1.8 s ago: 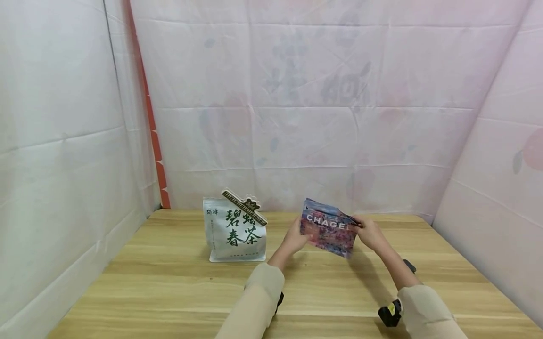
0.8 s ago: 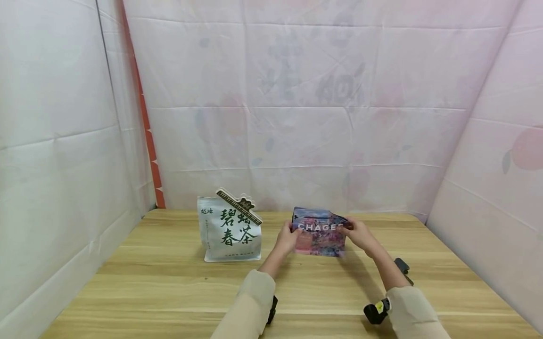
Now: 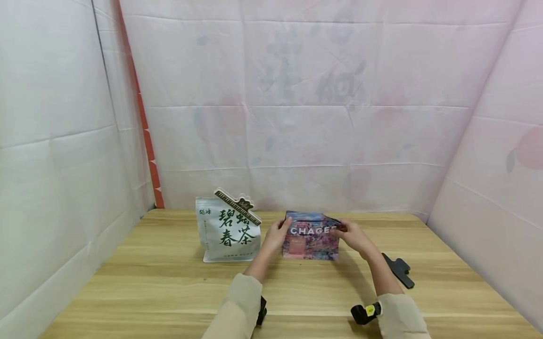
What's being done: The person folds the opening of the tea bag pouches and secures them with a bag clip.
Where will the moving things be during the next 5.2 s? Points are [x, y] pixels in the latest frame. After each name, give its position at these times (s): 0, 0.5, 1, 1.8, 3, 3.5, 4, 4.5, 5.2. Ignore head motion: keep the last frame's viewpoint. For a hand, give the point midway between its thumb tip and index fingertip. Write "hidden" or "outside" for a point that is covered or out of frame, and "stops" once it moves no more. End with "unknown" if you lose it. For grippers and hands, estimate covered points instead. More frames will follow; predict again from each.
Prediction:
left hand: [297, 220] [294, 223] [293, 224] [316, 210] [331, 222] [331, 223] [334, 230] stops

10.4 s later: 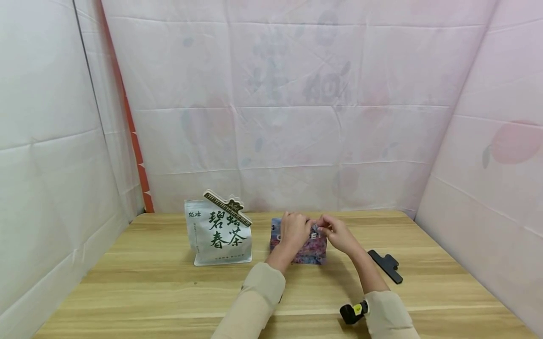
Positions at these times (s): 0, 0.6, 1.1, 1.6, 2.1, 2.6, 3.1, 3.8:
right hand: [327, 231] [327, 231] [331, 235] [331, 235] [330, 235] [331, 235] [330, 235] [345, 226]

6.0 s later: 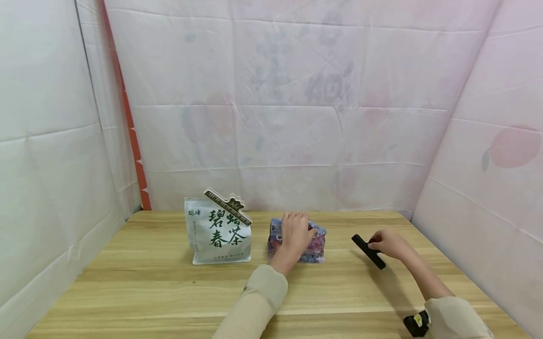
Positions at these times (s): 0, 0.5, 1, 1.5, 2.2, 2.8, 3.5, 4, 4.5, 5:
black bag clip: [370, 250] [353, 234] [345, 225] [336, 215] [327, 212] [325, 212] [322, 220] [319, 222] [318, 223] [315, 227]
left hand: [322, 228] [322, 228] [323, 228] [323, 230] [322, 230] [322, 229] [322, 230] [319, 229] [308, 228] [307, 227]
right hand: [382, 247] [368, 231] [361, 222] [353, 214] [345, 210] [344, 210] [339, 218] [337, 221] [335, 221] [329, 225]

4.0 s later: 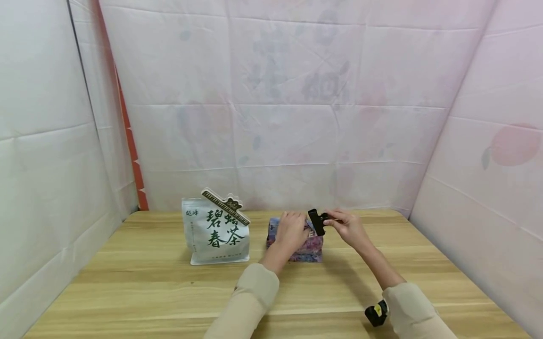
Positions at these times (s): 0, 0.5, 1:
left hand: [317, 228] [306, 227] [306, 226]

